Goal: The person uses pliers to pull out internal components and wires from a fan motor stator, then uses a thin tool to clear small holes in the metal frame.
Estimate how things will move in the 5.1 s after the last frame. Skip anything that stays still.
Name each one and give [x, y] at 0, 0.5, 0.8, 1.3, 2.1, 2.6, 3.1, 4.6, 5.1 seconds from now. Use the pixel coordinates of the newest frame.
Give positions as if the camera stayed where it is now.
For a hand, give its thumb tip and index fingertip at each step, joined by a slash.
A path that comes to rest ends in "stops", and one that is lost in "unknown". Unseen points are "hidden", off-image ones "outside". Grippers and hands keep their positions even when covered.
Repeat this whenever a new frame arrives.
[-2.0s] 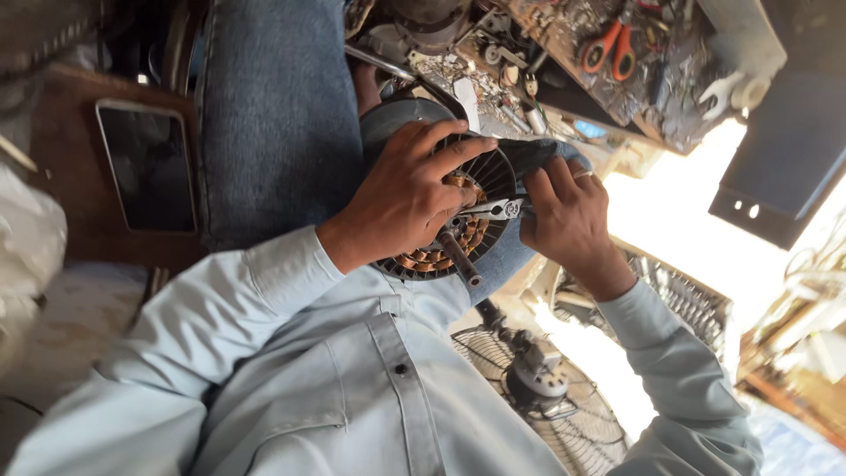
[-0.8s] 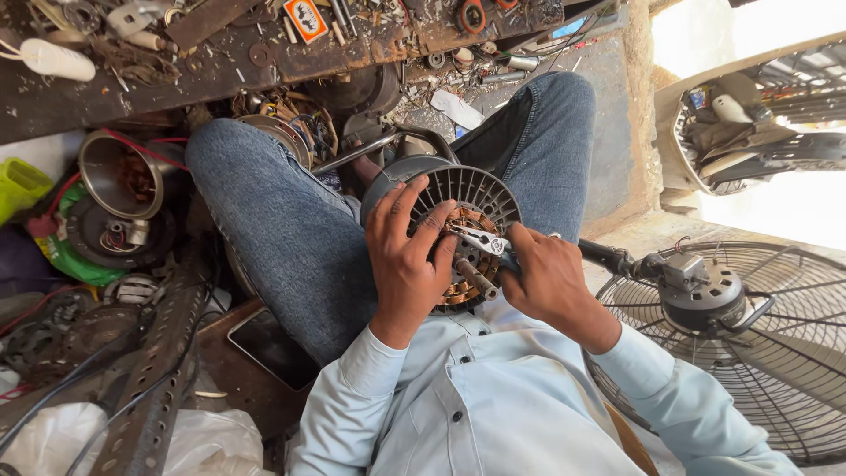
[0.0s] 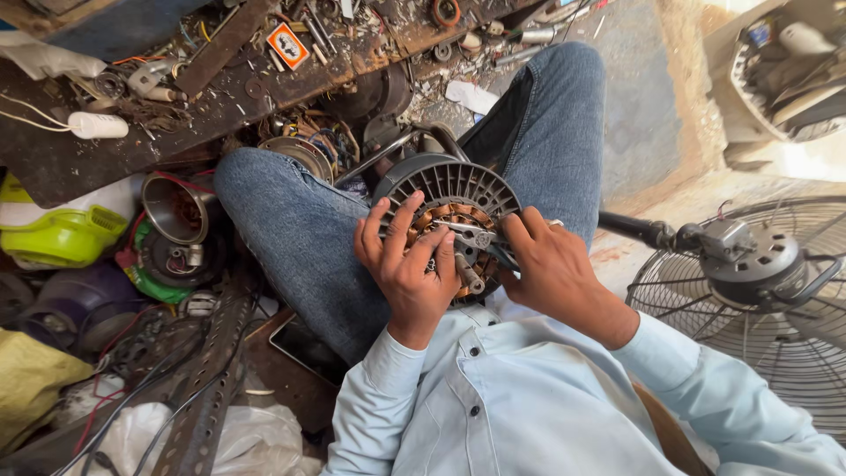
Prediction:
fan motor stator with copper coils in round vented housing: [447, 233] [452, 235] [453, 236] [455, 233] [449, 234] [453, 239] [458, 240] [446, 210] [445, 217]
blue-handled pliers: [485, 241] [482, 243] [486, 242] [487, 243] [477, 240] [491, 232] [494, 226] hidden hidden
left hand: [453, 232]/[447, 229] [452, 236]/[445, 233] [452, 238]/[443, 233] [456, 244]/[449, 239] [451, 240]/[443, 236] [442, 245]/[441, 237] [442, 244]/[445, 240] [451, 246]/[462, 227] [476, 259]/[464, 247]
right hand: [504, 271]/[510, 232] [505, 268]/[515, 237] [519, 272]/[522, 237] [521, 264]/[524, 235] [506, 251]/[516, 230] [537, 227]/[530, 209] [533, 214]/[530, 195] unknown

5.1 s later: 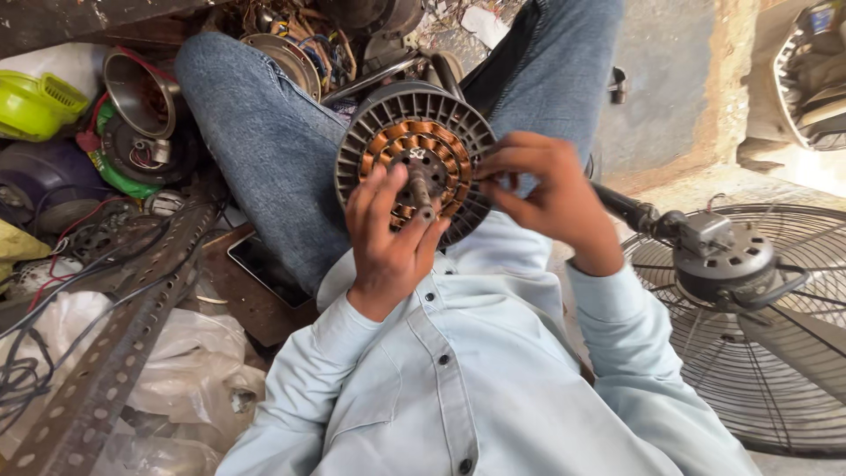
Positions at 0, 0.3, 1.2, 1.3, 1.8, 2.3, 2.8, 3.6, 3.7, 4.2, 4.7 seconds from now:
fan motor stator with copper coils in round vented housing: [418, 169] [421, 170] [419, 162] [417, 166] [404, 156] [396, 150] [394, 147] [405, 146] [406, 145] [406, 153] [404, 160]
left hand: [445, 220]/[434, 205] [450, 194]/[443, 188] [439, 190]/[442, 190] [436, 188]/[442, 189] [427, 185]/[430, 189] [422, 181]/[419, 180] [423, 180]/[421, 178] [429, 172]/[420, 182] [429, 171]/[421, 183] [435, 176]/[431, 170] [431, 178]/[429, 169]
right hand: [488, 188]/[484, 173] [470, 202]/[462, 183] [459, 194]/[454, 177] [462, 194]/[459, 180] [474, 189]/[475, 178] [445, 188]/[436, 176] [450, 168]/[443, 159] [448, 180]/[449, 163] [450, 179]/[451, 161] [454, 183]/[457, 171] [455, 188]/[455, 175]

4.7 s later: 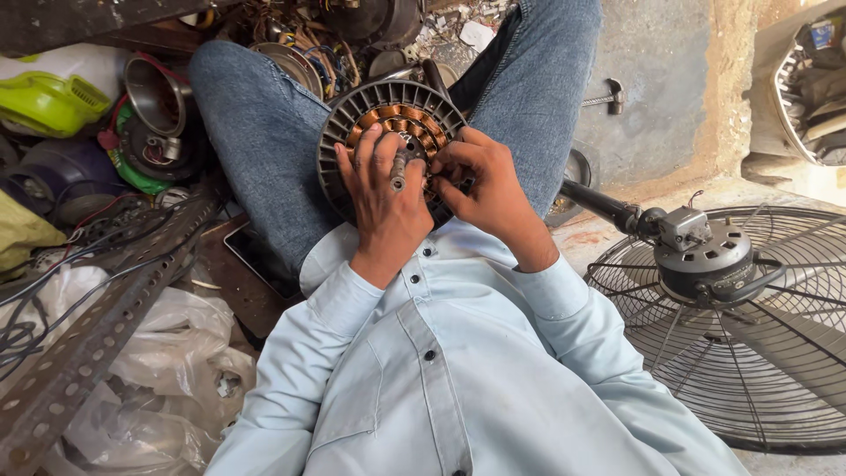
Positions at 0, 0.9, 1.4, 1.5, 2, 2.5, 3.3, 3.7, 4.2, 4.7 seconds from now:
left hand: [420, 175]/[418, 166] [425, 180]/[416, 175] [425, 179]/[413, 173] [424, 179]/[414, 173] [424, 180]/[414, 169] [421, 181]/[415, 170] [423, 179]/[411, 171] [421, 183]/[413, 167] [424, 191]/[418, 179] [422, 192]/[414, 186]

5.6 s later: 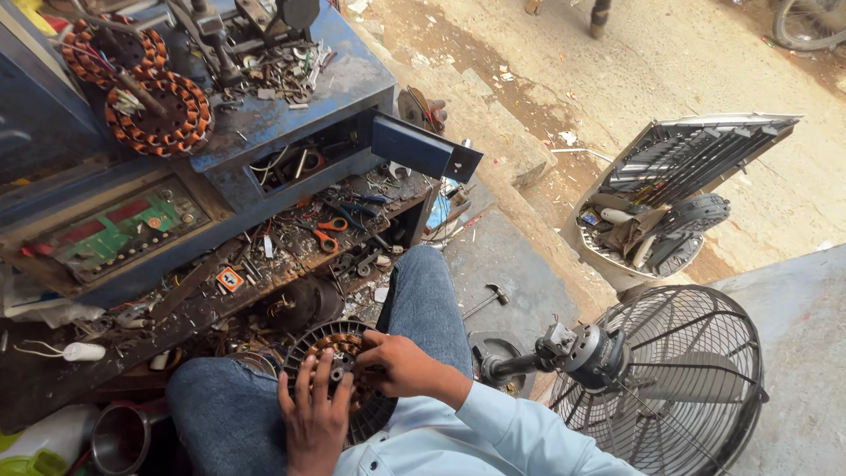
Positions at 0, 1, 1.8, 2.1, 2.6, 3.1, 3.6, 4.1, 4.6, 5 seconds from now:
fan motor stator with copper coils in round vented housing: [340, 379] [340, 385] [344, 385] [338, 386] [343, 364] [342, 363] [343, 359] [319, 362] stops
left hand: [348, 394]/[347, 379] [352, 393]/[351, 392] [364, 399]/[355, 396] [359, 389]/[353, 387] [368, 372]/[359, 371] [365, 371]/[358, 368] [354, 381]/[352, 373] [347, 362]/[341, 363] [346, 359]/[326, 341] [343, 354]/[328, 338]
right hand: [367, 385]/[357, 375] [374, 392]/[363, 381] [376, 392]/[366, 382] [376, 388]/[363, 375] [378, 369]/[365, 358] [377, 367]/[364, 357] [369, 376]/[361, 357] [361, 361]/[354, 354] [365, 357]/[361, 350] [366, 364]/[363, 354]

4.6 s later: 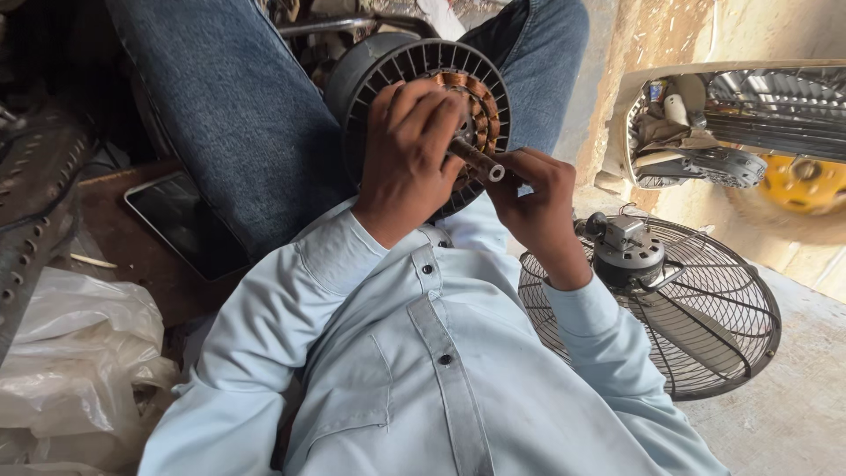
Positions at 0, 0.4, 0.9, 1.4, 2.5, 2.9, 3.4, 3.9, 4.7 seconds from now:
fan motor stator with copper coils in round vented housing: [423, 126] [420, 123] [416, 126] [416, 130] [417, 143] [418, 144] [413, 146] [413, 141] [409, 140]
left hand: [461, 154]/[466, 113] [461, 144]/[473, 112] [451, 139]/[467, 109] [453, 134]/[466, 110] [448, 145]/[464, 128] [452, 146]/[464, 127] [459, 152]/[463, 130] [460, 148]/[460, 136] [454, 150]/[457, 138]
right hand: [482, 172]/[487, 161] [474, 179]/[482, 165] [476, 176]/[477, 162] [471, 176]/[467, 171] [463, 185]/[457, 165] [466, 185]/[464, 171] [468, 185]/[461, 168] [472, 178]/[468, 160] [472, 180]/[469, 168]

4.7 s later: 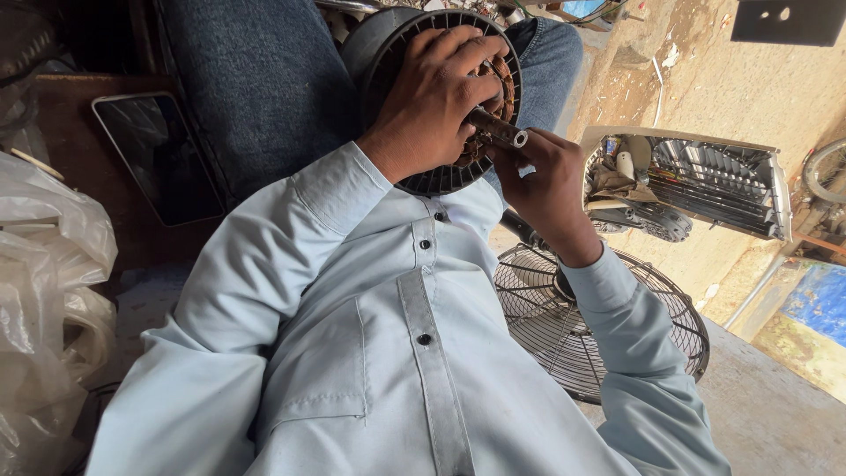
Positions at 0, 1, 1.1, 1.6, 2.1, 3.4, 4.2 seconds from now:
right hand: [493, 149]/[492, 137] [492, 149]/[493, 141] [489, 146]/[490, 138] [506, 158]/[515, 141] [486, 143]/[485, 129] [476, 143]/[473, 126] [475, 143]/[469, 124]

